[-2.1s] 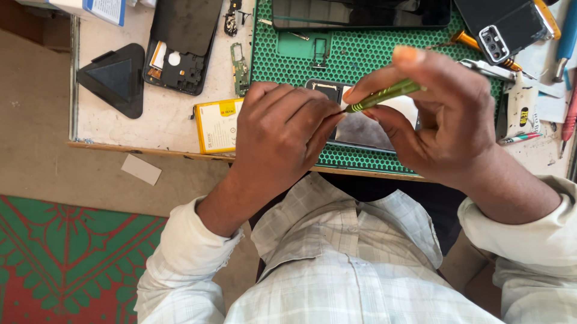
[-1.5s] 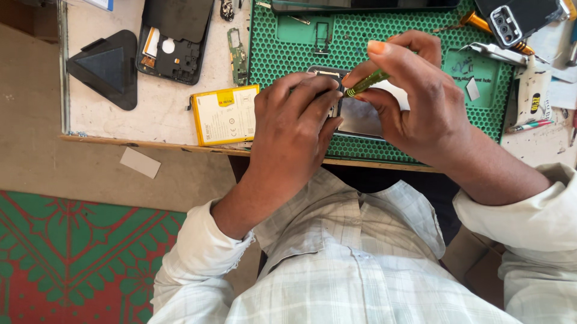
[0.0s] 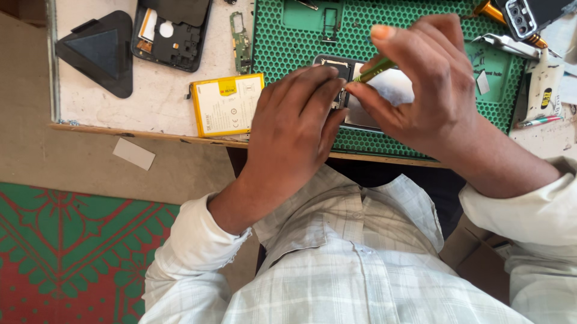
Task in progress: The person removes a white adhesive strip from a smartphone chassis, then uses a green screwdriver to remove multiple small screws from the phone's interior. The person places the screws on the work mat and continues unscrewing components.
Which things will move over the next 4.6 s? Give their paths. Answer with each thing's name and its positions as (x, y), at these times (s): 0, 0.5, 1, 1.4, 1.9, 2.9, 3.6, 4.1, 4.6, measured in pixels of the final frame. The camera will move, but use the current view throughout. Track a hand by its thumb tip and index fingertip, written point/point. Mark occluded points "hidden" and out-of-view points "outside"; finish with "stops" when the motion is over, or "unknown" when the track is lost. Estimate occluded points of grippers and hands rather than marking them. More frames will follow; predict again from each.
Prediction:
green precision screwdriver: (375, 69) (365, 74) (364, 72) (361, 72) (355, 80) (348, 86) (358, 75) (443, 43) outside
left hand: (340, 113)/(338, 81) (346, 123)/(339, 95) (347, 126)/(338, 96) (343, 127)/(336, 96) (341, 126)/(336, 98) (336, 131)/(335, 101) (335, 133)/(311, 65) (324, 123)/(309, 50) (429, 79)/(428, 78)
right hand: (354, 86)/(381, 41) (342, 95)/(367, 40) (342, 90)/(361, 42) (348, 85)/(360, 46) (339, 96)/(350, 57) (341, 96)/(347, 64) (341, 92)/(350, 48) (389, 68)/(474, 7) (557, 76)/(560, 74)

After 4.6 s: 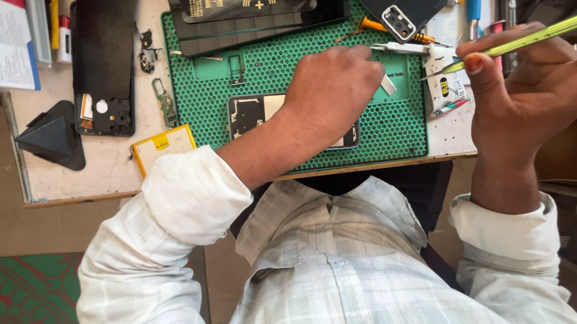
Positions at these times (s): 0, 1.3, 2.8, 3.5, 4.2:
green precision screwdriver: (509, 47) (476, 50) (396, 72) (381, 70) (386, 71)
left hand: (365, 84)/(364, 83) (358, 89)/(345, 79) (343, 103)/(347, 86) (345, 108)/(350, 88) (348, 111)/(350, 85)
right hand: (465, 59)/(474, 56) (430, 73)/(489, 24) (380, 73)/(415, 38) (370, 78)/(381, 34) (376, 76)/(393, 34)

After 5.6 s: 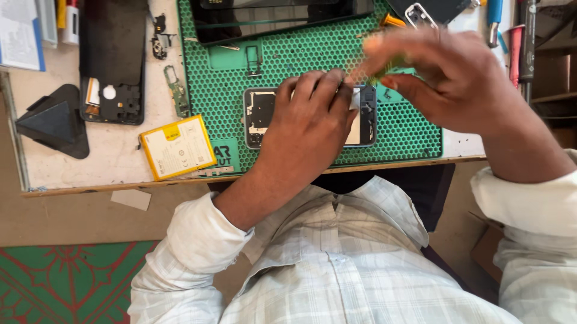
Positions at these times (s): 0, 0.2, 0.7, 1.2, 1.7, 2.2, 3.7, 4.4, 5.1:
green precision screwdriver: (386, 67) (394, 60) (390, 62) (379, 75) (373, 77) (521, 43) (448, 76) (419, 114) (408, 112)
left hand: (353, 112)/(346, 84) (354, 112)/(347, 79) (353, 111)/(345, 82) (351, 111)/(344, 81) (349, 111)/(343, 81) (369, 88)/(377, 83) (363, 115)/(351, 109) (367, 134)/(369, 113) (363, 143)/(366, 114)
right hand: (366, 81)/(368, 32) (361, 86)/(384, 39) (360, 83)/(373, 33) (360, 91)/(365, 46) (360, 91)/(370, 57) (476, 61)/(481, 58) (401, 100)/(500, 18) (393, 114)/(437, 83) (390, 118)/(408, 79)

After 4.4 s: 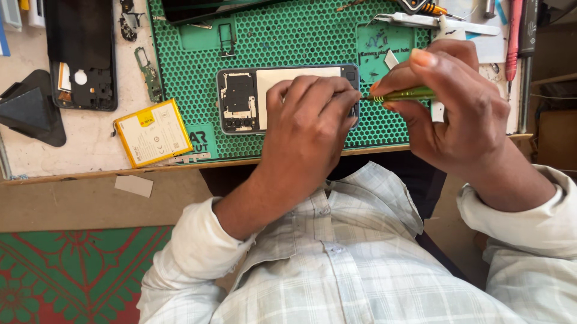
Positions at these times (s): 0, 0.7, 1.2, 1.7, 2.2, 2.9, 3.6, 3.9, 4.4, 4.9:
green precision screwdriver: (404, 95) (395, 92) (381, 91) (390, 87) (394, 92) (387, 91) (468, 77) (477, 71) (473, 66) (483, 61)
left hand: (355, 117)/(357, 94) (353, 127)/(355, 96) (354, 127)/(347, 87) (355, 132)/(350, 93) (355, 131)/(352, 93) (355, 137)/(349, 92) (347, 97)/(350, 88) (359, 87)/(365, 73) (364, 87)/(362, 75) (382, 85)/(380, 56)
right hand: (381, 95)/(418, 59) (379, 100)/(391, 55) (372, 104)/(389, 60) (371, 97)/(393, 57) (365, 99)/(394, 55) (356, 104)/(386, 62) (428, 92)/(508, 42) (431, 89)/(520, 39) (431, 85)/(516, 24) (440, 73)/(527, 20)

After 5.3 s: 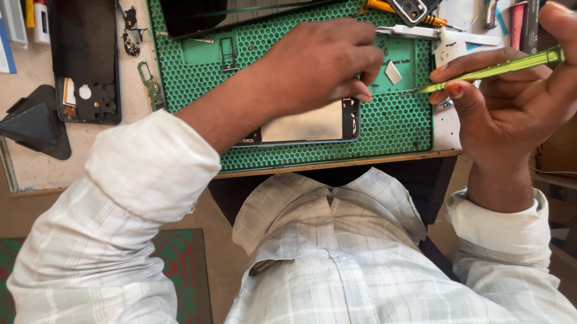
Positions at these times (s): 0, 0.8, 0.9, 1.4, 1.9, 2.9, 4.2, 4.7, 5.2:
green precision screwdriver: (491, 71) (489, 73) (488, 72) (495, 62) (471, 40) (407, 60) (390, 27) (381, 41) (386, 34)
left hand: (370, 101)/(358, 76) (341, 94)/(339, 83) (344, 87)/(341, 78) (344, 69)/(348, 44) (362, 76)/(354, 60) (357, 108)/(360, 74) (347, 133)/(321, 68) stops
right hand: (449, 81)/(538, 29) (451, 85)/(532, 29) (450, 86)/(530, 33) (452, 75)/(537, 11) (418, 57)/outside (393, 57)/(428, 20) (358, 53)/outside (357, 56)/outside (363, 56)/(371, 1)

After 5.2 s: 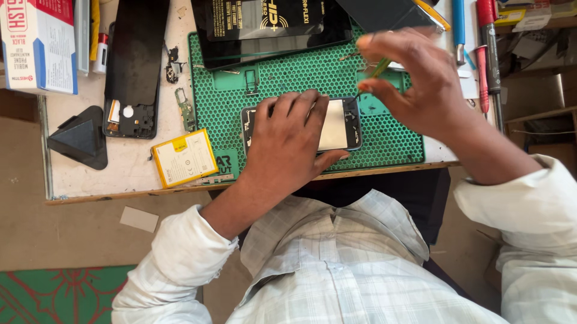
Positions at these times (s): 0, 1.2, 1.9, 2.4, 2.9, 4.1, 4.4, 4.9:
green precision screwdriver: (379, 69) (491, 45) (438, 102) (405, 117) (382, 139) (376, 140) (374, 136) (373, 133)
left hand: (346, 156)/(324, 97) (370, 97)/(369, 94) (352, 125)/(352, 114) (354, 137)/(343, 130) (352, 148)/(347, 139) (345, 158)/(348, 138) (343, 156)/(343, 131) (349, 185)/(333, 120)
right hand: (360, 88)/(365, 45) (456, 69)/(523, 19) (405, 121)/(481, 54) (374, 133)/(427, 80) (366, 142)/(382, 110) (368, 142)/(369, 120) (358, 146)/(376, 113) (360, 150)/(365, 119)

